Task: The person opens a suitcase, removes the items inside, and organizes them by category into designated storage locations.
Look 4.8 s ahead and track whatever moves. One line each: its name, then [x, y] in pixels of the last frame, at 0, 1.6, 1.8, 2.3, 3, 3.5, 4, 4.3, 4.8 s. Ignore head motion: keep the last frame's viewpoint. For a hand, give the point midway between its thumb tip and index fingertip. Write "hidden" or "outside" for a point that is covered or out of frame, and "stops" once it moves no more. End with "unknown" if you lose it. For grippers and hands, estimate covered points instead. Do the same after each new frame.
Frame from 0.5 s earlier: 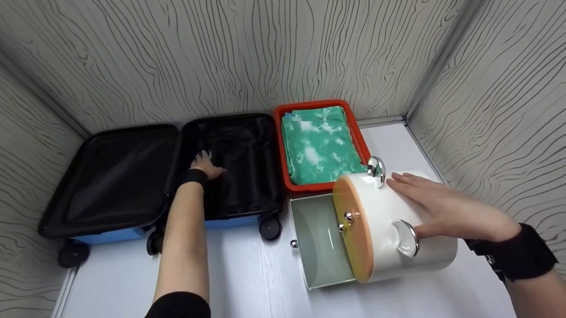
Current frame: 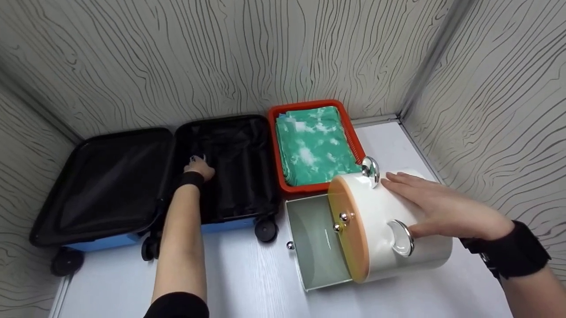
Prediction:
small round dark blue jar: hidden hidden hidden [276, 169] [324, 246] [324, 250] stops

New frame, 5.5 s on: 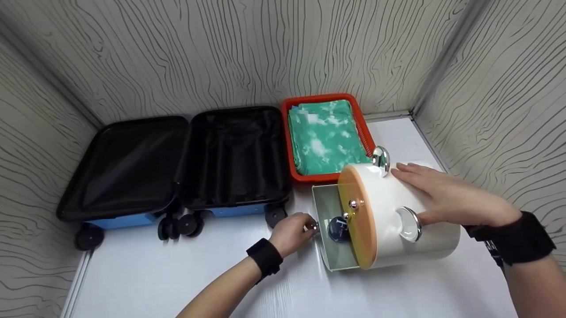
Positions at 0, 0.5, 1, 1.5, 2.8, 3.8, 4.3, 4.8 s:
white cosmetic organizer with orange and yellow front: [396, 216] [396, 216] [396, 216] [396, 216] [396, 216] [416, 218] [419, 210] [430, 180]
translucent green organizer drawer with silver knob: [333, 228] [342, 225] [346, 229] [346, 233] [346, 232] [372, 239] [387, 233] [414, 220]
left hand: [321, 237] [339, 234] [346, 234] [347, 237] [250, 207] [243, 209] stops

